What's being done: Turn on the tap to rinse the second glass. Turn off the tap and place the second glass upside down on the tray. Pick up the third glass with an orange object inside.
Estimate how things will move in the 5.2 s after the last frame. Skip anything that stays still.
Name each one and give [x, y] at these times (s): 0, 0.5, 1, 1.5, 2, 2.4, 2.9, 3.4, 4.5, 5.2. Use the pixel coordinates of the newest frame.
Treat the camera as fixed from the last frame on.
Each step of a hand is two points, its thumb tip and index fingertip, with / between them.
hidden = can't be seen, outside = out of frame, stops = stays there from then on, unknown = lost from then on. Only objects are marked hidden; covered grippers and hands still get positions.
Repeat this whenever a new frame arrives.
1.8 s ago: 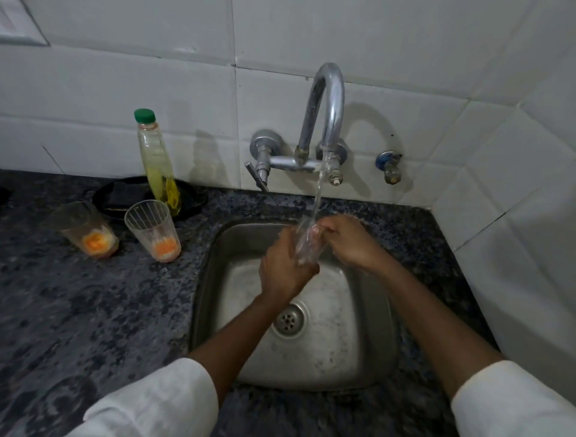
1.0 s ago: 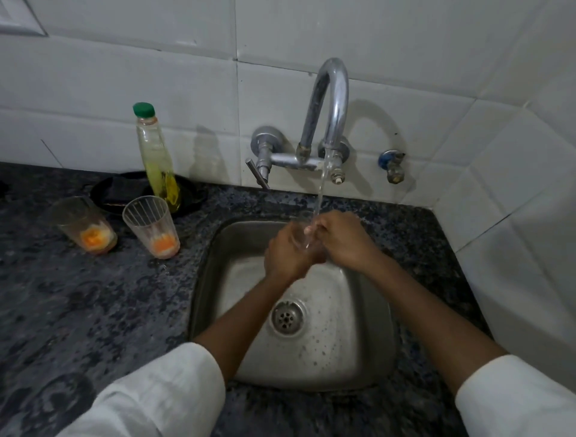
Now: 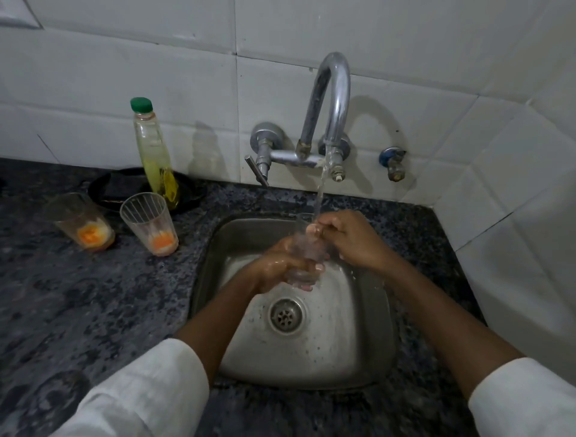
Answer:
clear drinking glass: [308, 252] [305, 248] [299, 243] [235, 237] [227, 230] [251, 262] [170, 267] outside outside outside
left hand: [324, 272]/[323, 245] [315, 277]/[318, 250] [311, 263]/[301, 227] [247, 247]/[230, 215] [234, 243]/[220, 206] [264, 273]/[249, 236] [73, 278]/[81, 258] outside outside [58, 214]/[67, 204]
right hand: [309, 225]/[314, 242] [307, 219]/[310, 237] [307, 245]/[299, 256] [258, 178]/[272, 193] [258, 181]/[257, 193] [224, 280]/[247, 241] [136, 298]/[162, 256] outside outside [136, 227]/[164, 206]

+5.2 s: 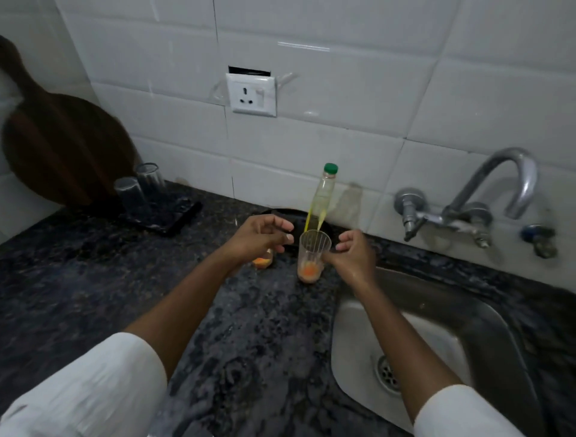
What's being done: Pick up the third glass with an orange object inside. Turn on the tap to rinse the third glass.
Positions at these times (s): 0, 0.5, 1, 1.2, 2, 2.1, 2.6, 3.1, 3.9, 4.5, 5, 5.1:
ribbed clear glass: [312, 257] [322, 258] [456, 292] [459, 291] [462, 289] [464, 289] [452, 288] [442, 283] [445, 299] [438, 289] [441, 280] [441, 279]
left hand: [289, 237]/[291, 231] [291, 225]/[293, 224] [432, 229]/[405, 246] [431, 217]/[401, 243] [412, 219]/[411, 244] [419, 243]/[418, 262] [426, 275]/[442, 292] [430, 272]/[446, 285] [448, 287]/[434, 286] [432, 273]/[438, 288] [431, 270]/[444, 282] [433, 272]/[446, 281]
right hand: [318, 256]/[337, 243] [305, 260]/[329, 252] [438, 291]/[468, 283] [446, 289]/[472, 280] [446, 287]/[473, 279] [448, 287]/[476, 278] [479, 296]/[496, 273] [436, 301]/[427, 291] [449, 319]/[435, 297] [431, 300]/[430, 302] [434, 287]/[432, 297] [433, 283]/[427, 290]

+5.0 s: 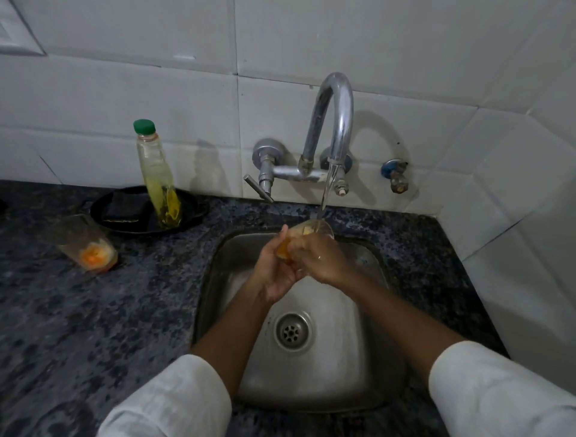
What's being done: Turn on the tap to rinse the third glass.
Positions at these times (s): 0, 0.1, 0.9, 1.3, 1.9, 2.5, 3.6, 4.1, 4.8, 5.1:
ribbed clear glass: [304, 240] [302, 239] [294, 244] [302, 240] [309, 235] [303, 245] [304, 246] [301, 238] [312, 252] [307, 238]
left hand: [292, 232]/[309, 240] [293, 233]/[308, 239] [309, 247]/[290, 233] [319, 249]/[294, 215] [296, 227]/[309, 238] [292, 227]/[300, 239] [295, 229]/[303, 244] [305, 230]/[308, 240] [301, 241]/[316, 247] [324, 260]/[306, 228]
right hand: [293, 250]/[294, 260] [289, 247]/[283, 257] [316, 254]/[304, 249] [318, 255]/[309, 253] [302, 246]/[301, 253] [304, 262]/[291, 252] [302, 262]/[303, 264] [300, 248]/[293, 248] [313, 219]/[313, 224] [309, 233]/[315, 240]

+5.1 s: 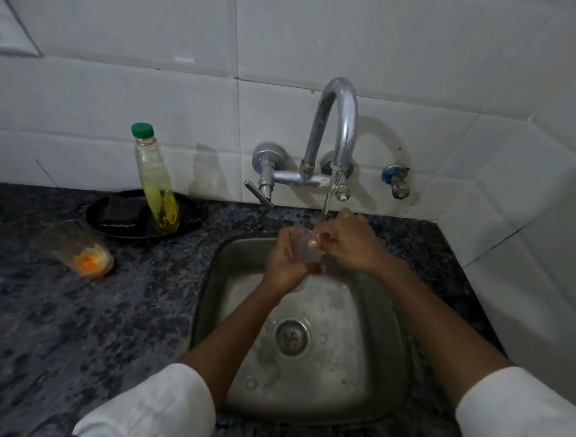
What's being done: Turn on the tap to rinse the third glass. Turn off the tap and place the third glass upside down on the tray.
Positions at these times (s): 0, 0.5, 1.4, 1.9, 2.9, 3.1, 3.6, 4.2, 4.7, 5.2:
ribbed clear glass: [308, 244] [316, 244] [310, 260] [317, 256] [263, 262] [245, 257] [223, 247] [234, 271] [184, 295] outside
left hand: [326, 267]/[307, 234] [337, 264]/[316, 235] [324, 273]/[332, 248] [335, 272]/[323, 251] [275, 276]/[259, 243] [257, 267]/[239, 239] [236, 257]/[217, 223] [263, 259]/[235, 235] [35, 320]/[49, 297] outside
right hand: [310, 240]/[316, 246] [320, 230]/[316, 241] [315, 229]/[313, 240] [319, 226]/[324, 243] [308, 243]/[300, 245] [287, 207]/[278, 214] [248, 180]/[266, 171] [216, 295]/[234, 255] [161, 326]/[165, 272] outside

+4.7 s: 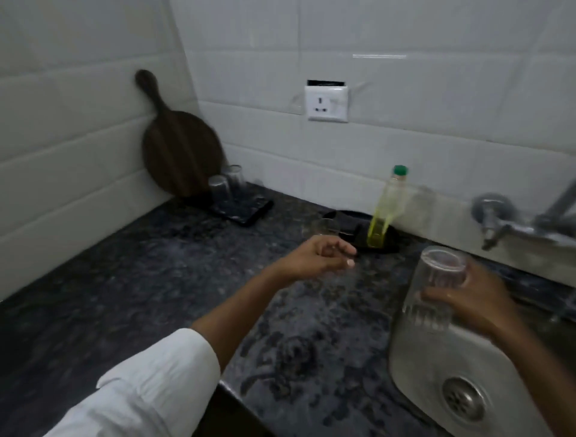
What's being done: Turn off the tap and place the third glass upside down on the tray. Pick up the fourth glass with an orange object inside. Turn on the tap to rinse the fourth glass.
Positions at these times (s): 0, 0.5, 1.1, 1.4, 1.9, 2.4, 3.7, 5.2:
ribbed clear glass: [435, 287] [253, 180] [247, 183] [248, 181] [248, 181] [248, 181] hidden hidden
smooth clear glass: [326, 229] [326, 229] [326, 229] [326, 229] [326, 229] [344, 246] [540, 310] [534, 313]
left hand: [346, 265]/[349, 257] [215, 196]/[216, 191] [220, 187]/[222, 183] [246, 179]/[246, 175] [307, 191]/[310, 186] [331, 203]/[333, 200] [491, 231]/[479, 248] [525, 292]/[537, 309]
right hand: [420, 300]/[431, 265] [239, 185]/[253, 170] [235, 188]/[249, 175] [259, 176]/[269, 164] [321, 232]/[341, 214] [325, 245]/[346, 237] [522, 309]/[553, 298] [532, 328]/[523, 323]

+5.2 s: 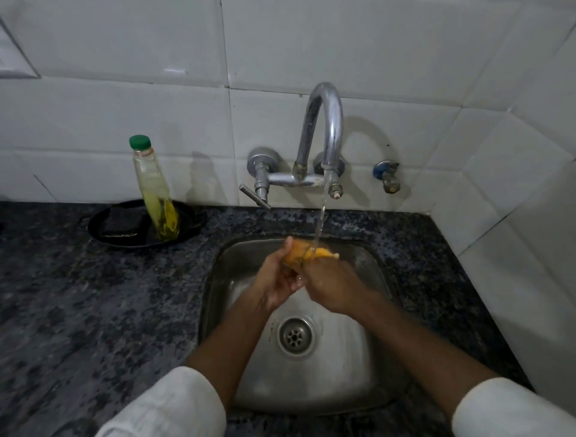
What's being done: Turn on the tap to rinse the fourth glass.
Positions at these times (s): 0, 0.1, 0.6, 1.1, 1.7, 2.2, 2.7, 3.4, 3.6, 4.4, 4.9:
smooth clear glass: [308, 255] [308, 258] [301, 254] [305, 241] [304, 250] [302, 249] [305, 249] [305, 245] [302, 247] [309, 247] [301, 239]
left hand: [297, 240]/[311, 250] [302, 241]/[312, 254] [298, 247]/[311, 258] [293, 233]/[312, 242] [299, 236]/[311, 247] [306, 240]/[308, 244] [319, 253]/[298, 224] [296, 235]/[310, 245] [299, 228]/[309, 246] [300, 230]/[315, 243] [294, 231]/[312, 238]
right hand: [305, 275]/[299, 272] [309, 277]/[307, 272] [294, 267]/[291, 267] [294, 248]/[299, 254] [302, 262]/[309, 262] [304, 256]/[297, 254] [317, 256]/[310, 255] [292, 247]/[290, 253] [303, 265]/[301, 262] [302, 256]/[308, 261] [291, 243]/[292, 252]

